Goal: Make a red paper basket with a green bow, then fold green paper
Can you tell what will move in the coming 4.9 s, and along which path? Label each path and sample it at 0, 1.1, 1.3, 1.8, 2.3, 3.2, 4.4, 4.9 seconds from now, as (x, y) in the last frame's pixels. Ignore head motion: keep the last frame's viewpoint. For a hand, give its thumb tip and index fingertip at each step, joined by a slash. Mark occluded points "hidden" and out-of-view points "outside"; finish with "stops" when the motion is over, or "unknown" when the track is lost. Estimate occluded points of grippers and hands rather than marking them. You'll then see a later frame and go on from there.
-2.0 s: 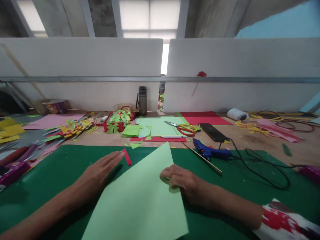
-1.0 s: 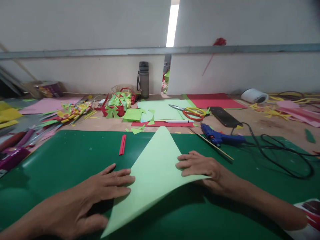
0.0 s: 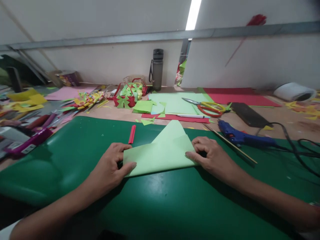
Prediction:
light green paper sheet: (162, 152) (164, 149) (164, 148) (165, 148) (164, 149) (161, 152) (167, 149) (168, 148)
left hand: (135, 162)/(130, 168) (133, 164)/(130, 168) (133, 163)/(129, 167) (133, 162)/(130, 165) (133, 160)/(131, 162) (130, 162)/(134, 158) (137, 165)/(160, 165) (138, 172)/(168, 170)
right hand: (187, 152)/(202, 160) (185, 151)/(197, 157) (184, 151)/(197, 157) (184, 151)/(197, 157) (184, 151)/(196, 157) (192, 156)/(204, 163) (192, 168)/(171, 164) (188, 170)/(170, 166)

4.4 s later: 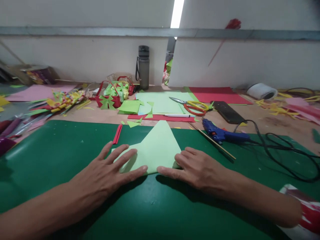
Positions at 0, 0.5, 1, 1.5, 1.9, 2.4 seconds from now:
light green paper sheet: (154, 152) (155, 150) (155, 155) (151, 156) (150, 148) (149, 147)
left hand: (122, 173)/(147, 171) (123, 179)/(154, 175) (112, 181)/(138, 177) (76, 195)/(106, 186) (150, 211)/(151, 184) (149, 204)/(149, 185)
right hand: (178, 170)/(158, 168) (174, 172)/(156, 170) (191, 173)/(172, 168) (208, 172)/(189, 166) (161, 170)/(166, 175) (155, 176)/(163, 173)

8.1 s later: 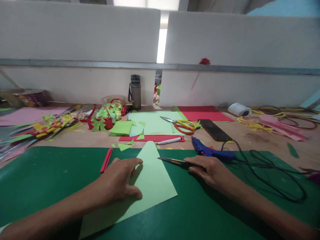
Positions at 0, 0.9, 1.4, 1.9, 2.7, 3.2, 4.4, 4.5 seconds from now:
light green paper sheet: (145, 185) (147, 187) (140, 188) (137, 195) (140, 197) (145, 199) (139, 176) (140, 177)
craft knife: (178, 162) (184, 173) (182, 170) (182, 171) (193, 195) (193, 193) (188, 177) (189, 178)
left hand: (140, 193)/(142, 167) (141, 185)/(141, 173) (132, 187)/(131, 168) (123, 185)/(117, 182) (131, 181)/(125, 179) (154, 164)/(153, 149) (147, 146)/(144, 149) (146, 147)/(144, 149)
right hand: (190, 167)/(182, 161) (199, 176)/(190, 174) (198, 173)/(188, 169) (197, 173)/(188, 169) (207, 193)/(198, 195) (205, 192)/(201, 195) (199, 177)/(191, 177) (202, 177)/(194, 178)

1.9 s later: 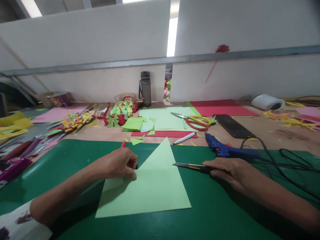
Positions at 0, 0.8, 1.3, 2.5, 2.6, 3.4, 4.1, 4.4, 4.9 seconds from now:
light green paper sheet: (149, 185) (152, 188) (157, 191) (151, 170) (151, 170) (162, 169) (163, 168) (163, 167) (162, 171)
craft knife: (194, 167) (206, 191) (205, 188) (200, 173) (201, 174) (201, 173) (197, 172) (196, 171) (197, 175)
left hand: (136, 176)/(131, 172) (144, 173)/(138, 171) (165, 159)/(164, 144) (158, 142)/(155, 144) (157, 143)/(155, 145) (167, 176)/(177, 162) (168, 178)/(179, 166) (168, 179)/(178, 166) (160, 168)/(178, 163)
right hand: (211, 170)/(201, 166) (222, 191)/(212, 192) (220, 190)/(215, 193) (213, 174)/(204, 174) (216, 175)/(208, 176) (214, 176)/(202, 169) (212, 179)/(199, 172) (209, 175)/(201, 173) (211, 176)/(203, 177)

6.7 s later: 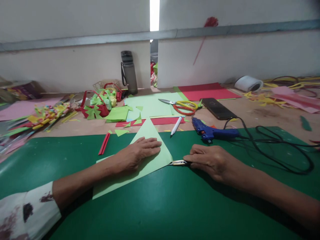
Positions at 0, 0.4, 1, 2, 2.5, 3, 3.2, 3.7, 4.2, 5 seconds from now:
light green paper sheet: (146, 160) (146, 160) (145, 160) (144, 158) (145, 157) (143, 158) (142, 154) (140, 153) (139, 153) (135, 156)
craft knife: (179, 163) (174, 165) (167, 168) (145, 179) (131, 184) (120, 190) (119, 190) (107, 193) (90, 199) (76, 219)
left hand: (145, 157)/(164, 149) (146, 157)/(164, 149) (143, 158)/(164, 151) (142, 160)/(163, 153) (146, 158)/(162, 153) (142, 158)/(158, 154) (128, 163)/(144, 156) (122, 168)/(141, 158) (126, 166)/(141, 158) (122, 150)/(130, 144)
right hand: (191, 162)/(185, 166) (186, 164)/(181, 166) (181, 165)/(176, 169) (167, 173)/(164, 178) (157, 176)/(153, 180) (148, 179)/(146, 182) (148, 179)/(145, 182) (141, 181)/(138, 184) (131, 185)/(129, 189) (137, 197)/(132, 200)

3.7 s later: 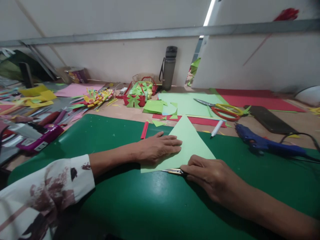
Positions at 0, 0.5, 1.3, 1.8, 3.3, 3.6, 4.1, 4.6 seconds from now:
light green paper sheet: (182, 147) (182, 146) (180, 149) (185, 150) (183, 151) (184, 149) (185, 140) (192, 144)
craft knife: (174, 171) (160, 172) (172, 182) (242, 135) (266, 137) stops
left hand: (164, 156)/(182, 151) (169, 156)/(182, 152) (169, 140)/(174, 137) (174, 157)/(170, 148) (169, 153)/(170, 147) (170, 151)/(171, 147) (191, 164)/(186, 163) (186, 153)/(184, 162)
right hand: (188, 172)/(181, 174) (178, 173)/(172, 176) (192, 184)/(183, 186) (252, 147)/(244, 137) (231, 165)/(220, 164) (231, 158)/(221, 163) (223, 153)/(211, 158) (216, 147)/(212, 151)

